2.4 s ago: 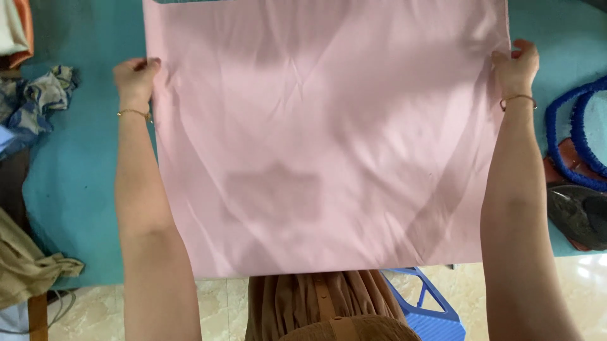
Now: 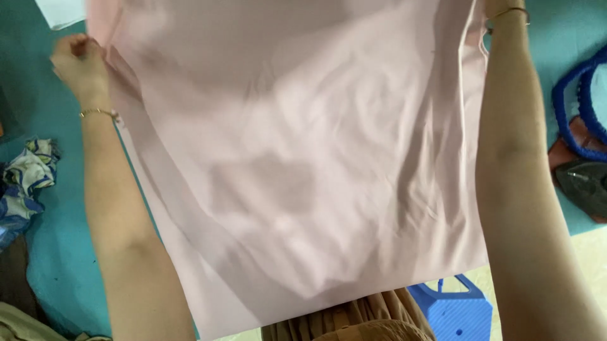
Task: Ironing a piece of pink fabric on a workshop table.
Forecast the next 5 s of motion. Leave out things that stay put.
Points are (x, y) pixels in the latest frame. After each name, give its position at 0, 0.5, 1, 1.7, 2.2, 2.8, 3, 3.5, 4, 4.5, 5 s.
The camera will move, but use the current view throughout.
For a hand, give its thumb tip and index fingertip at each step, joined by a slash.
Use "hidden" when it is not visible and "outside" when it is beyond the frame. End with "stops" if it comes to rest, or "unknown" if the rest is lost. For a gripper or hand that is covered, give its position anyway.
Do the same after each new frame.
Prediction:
pink fabric: (299, 123) (286, 135) (285, 128) (316, 183) (312, 175) (314, 151) stops
left hand: (89, 41)/(84, 35) (160, 152)/(122, 125) (179, 328)/(165, 322) (164, 330)/(161, 326) (190, 312)/(191, 317) (192, 313)/(188, 312) (236, 292)/(233, 284) (333, 235)/(318, 218) (293, 138)/(279, 125) (290, 92)/(282, 74) (309, 106)/(300, 87)

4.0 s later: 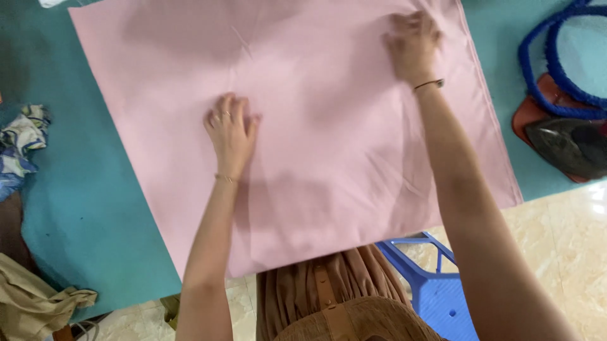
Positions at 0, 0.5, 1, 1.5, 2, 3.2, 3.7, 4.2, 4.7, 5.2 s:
black steam iron with red handle: (571, 147) (571, 147) (571, 147) (571, 147) (571, 147) (474, 221) (380, 218) (379, 165) (373, 155) (376, 144)
left hand: (259, 115)/(245, 102) (257, 69)/(246, 50) (276, 82)/(266, 63) (300, 222)/(272, 199) (383, 239)/(373, 210) (302, 272)/(284, 247) unknown
right hand: (385, 40)/(393, 19) (377, 49)/(385, 25) (402, 39)/(422, 14) (440, 151)/(453, 130) (587, 200)/outside (459, 207)/(468, 184) (349, 224)/(368, 196) (343, 162)/(372, 140) (374, 160)/(381, 117) (428, 154)/(430, 124)

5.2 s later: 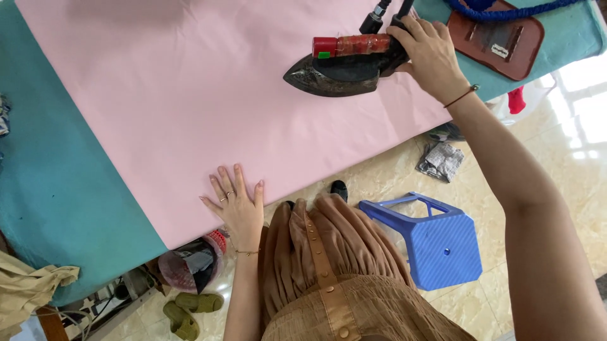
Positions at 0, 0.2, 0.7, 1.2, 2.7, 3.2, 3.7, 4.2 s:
black steam iron with red handle: (346, 68) (351, 69) (361, 61) (360, 17) (397, 31) (410, 85) (377, 9) hidden
left hand: (262, 184)/(236, 165) (270, 176)/(241, 159) (312, 151)/(289, 131) (313, 150)/(291, 131) (272, 157)/(238, 147) (207, 172)/(174, 176) (200, 169)/(168, 172) (199, 165)/(169, 168)
right hand: (399, 69)/(393, 31) (372, 76)/(374, 26) (333, 58)/(359, 43) (335, 15)/outside (381, 27)/(403, 10) (385, 104)/(414, 81) (353, 7)/outside unknown

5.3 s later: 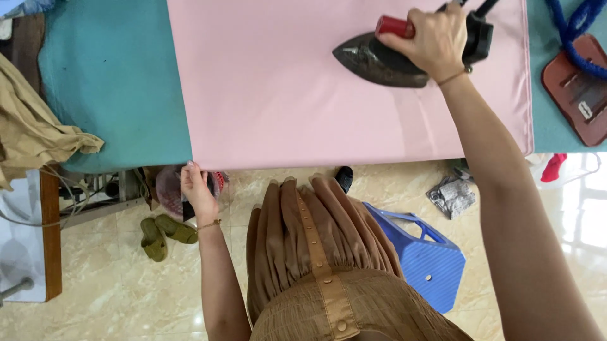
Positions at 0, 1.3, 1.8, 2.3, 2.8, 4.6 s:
black steam iron with red handle: (408, 51) (410, 22) outside outside (379, 67) hidden
left hand: (191, 164)/(199, 170) (236, 77)/(211, 59) (230, 73)/(207, 55) (230, 69)/(207, 52) (232, 60)/(209, 35) outside
right hand: (390, 46)/(416, 35) (380, 6)/(414, 3) outside outside (350, 66)/(380, 59) unknown

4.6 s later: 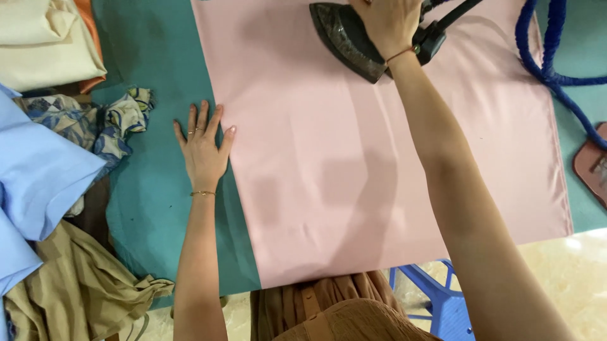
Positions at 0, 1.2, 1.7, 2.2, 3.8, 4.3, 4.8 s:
black steam iron with red handle: hidden hidden (391, 28) (380, 69) (272, 128) hidden hidden
left hand: (235, 128)/(221, 107) (235, 134)/(221, 113) (234, 136)/(222, 115) (227, 139)/(214, 117) (208, 146)/(200, 127) (211, 145)/(196, 125) (203, 149)/(195, 131)

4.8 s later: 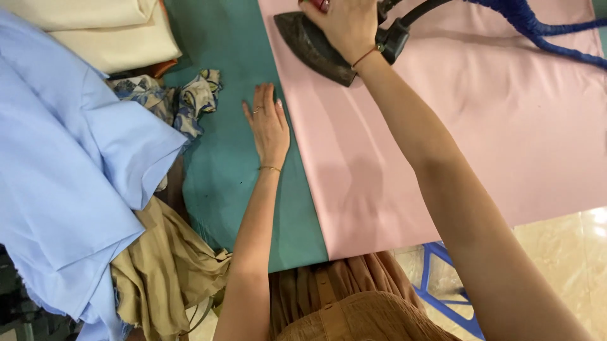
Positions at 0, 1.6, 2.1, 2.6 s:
left hand: (278, 102)/(270, 85) (255, 92)/(247, 79) (263, 95)/(245, 80) (248, 95)/(240, 78)

